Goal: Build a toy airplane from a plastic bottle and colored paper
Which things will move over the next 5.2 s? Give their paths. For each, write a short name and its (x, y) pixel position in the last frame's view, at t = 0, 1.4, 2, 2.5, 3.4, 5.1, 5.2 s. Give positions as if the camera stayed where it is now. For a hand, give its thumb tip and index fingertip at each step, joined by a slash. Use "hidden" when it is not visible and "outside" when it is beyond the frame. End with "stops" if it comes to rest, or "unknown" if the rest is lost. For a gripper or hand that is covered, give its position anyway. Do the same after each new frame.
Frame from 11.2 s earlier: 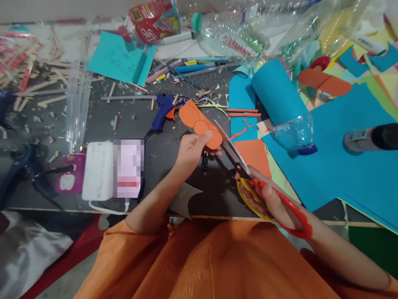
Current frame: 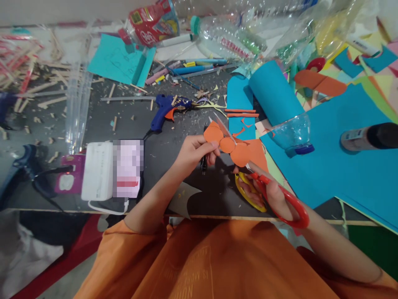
orange three-lobed paper propeller: (227, 145) (219, 149) (220, 159) (213, 157) (198, 140) (212, 125) (211, 123)
red and yellow scissors: (253, 174) (255, 175) (252, 173) (258, 166) (266, 158) (260, 149) (260, 149)
plastic bottle wrapped in blue paper: (280, 102) (280, 102) (280, 102) (280, 102) (280, 102) (284, 94) (311, 86)
left hand: (223, 144)/(217, 156) (216, 140)/(209, 154) (225, 146)/(211, 160) (215, 142)/(203, 155) (202, 123)/(194, 135) (211, 130)/(200, 127) (208, 130)/(200, 125)

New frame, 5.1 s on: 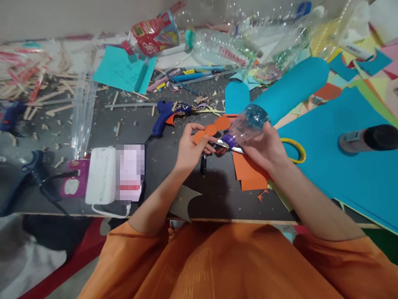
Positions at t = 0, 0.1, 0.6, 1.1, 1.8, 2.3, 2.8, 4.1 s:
red and yellow scissors: (256, 152) (256, 152) (256, 152) (256, 152) (256, 152) (256, 152) (256, 152) (287, 134)
plastic bottle wrapped in blue paper: (280, 100) (305, 92) (318, 75) (301, 66) (281, 73) (264, 101) (288, 84) (303, 101)
black marker pen: (204, 159) (204, 159) (204, 159) (200, 150) (194, 136) (196, 133) (186, 145) (186, 145)
left hand: (211, 135)/(201, 131) (208, 134)/(200, 129) (209, 141)/(208, 130) (194, 134)/(198, 129) (197, 135)/(197, 137) (193, 125)/(189, 136) (192, 126)/(190, 134) (243, 182)/(246, 171)
right hand: (266, 119)/(248, 120) (275, 113)/(258, 112) (302, 101)/(273, 106) (310, 98)/(275, 110) (286, 106)/(299, 94) (284, 110)/(284, 101) (288, 112)/(308, 82) (274, 134)/(274, 129)

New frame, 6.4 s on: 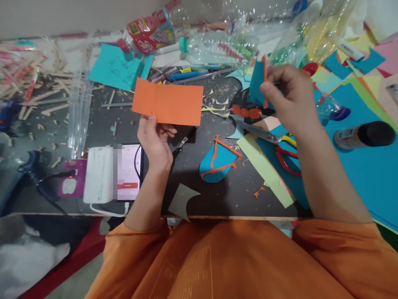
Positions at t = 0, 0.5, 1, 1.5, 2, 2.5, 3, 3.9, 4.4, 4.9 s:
red and yellow scissors: (275, 140) (275, 140) (275, 140) (275, 140) (275, 140) (275, 140) (275, 140) (274, 140) (284, 127) (290, 133)
plastic bottle wrapped in blue paper: (291, 101) (291, 101) (291, 101) (291, 101) (291, 101) (291, 101) (292, 98) (204, 139) (198, 134) (198, 132)
orange rectangular paper sheet: (168, 103) (171, 101) (205, 110) (213, 121) stops
blue paper wing with orange rod: (258, 83) (266, 82) (240, 104) stops
blue paper wing with orange rod: (216, 162) (216, 162) (215, 168) (230, 169) (215, 151) (209, 142) (210, 154) (217, 156) stops
orange rounded paper strips: (305, 79) (305, 79) (305, 79) (305, 79) (303, 78) (228, 97) (201, 92) stops
left hand: (152, 108)/(157, 115) (160, 110)/(157, 117) (189, 126)/(187, 128) (214, 147)/(216, 141) (210, 139)/(207, 143) (199, 127)/(191, 137) (203, 140)/(200, 141) (193, 122)/(197, 120) (186, 115)/(193, 118) (185, 117)/(192, 118)
right hand: (260, 84)/(264, 94) (262, 111)/(261, 117) (224, 156)/(224, 155) (237, 155)/(233, 156) (305, 83)/(305, 89) (227, 109)/(216, 108) (281, 116)/(301, 85) (267, 140)/(265, 130) (273, 124)/(268, 117) (245, 110)/(245, 108)

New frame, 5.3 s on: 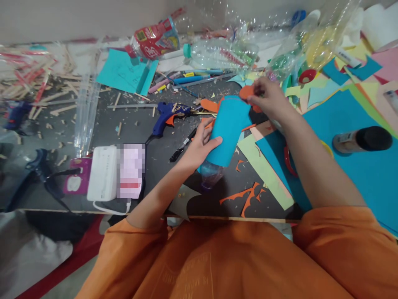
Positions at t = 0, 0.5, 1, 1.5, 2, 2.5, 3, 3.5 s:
orange three-lobed paper propeller: (250, 96) (243, 111) (233, 131) (239, 147) (231, 136) (239, 128) (235, 135) (233, 136)
plastic bottle wrapped in blue paper: (226, 139) (237, 92) stops
blue glue gun with orange trigger: (166, 111) (174, 110) (167, 110) (157, 99) (170, 114) (185, 130) (190, 138) (189, 137)
left hand: (220, 136)/(215, 118) (186, 119)/(178, 105) (175, 125)/(163, 117) (172, 119)/(160, 112) unknown

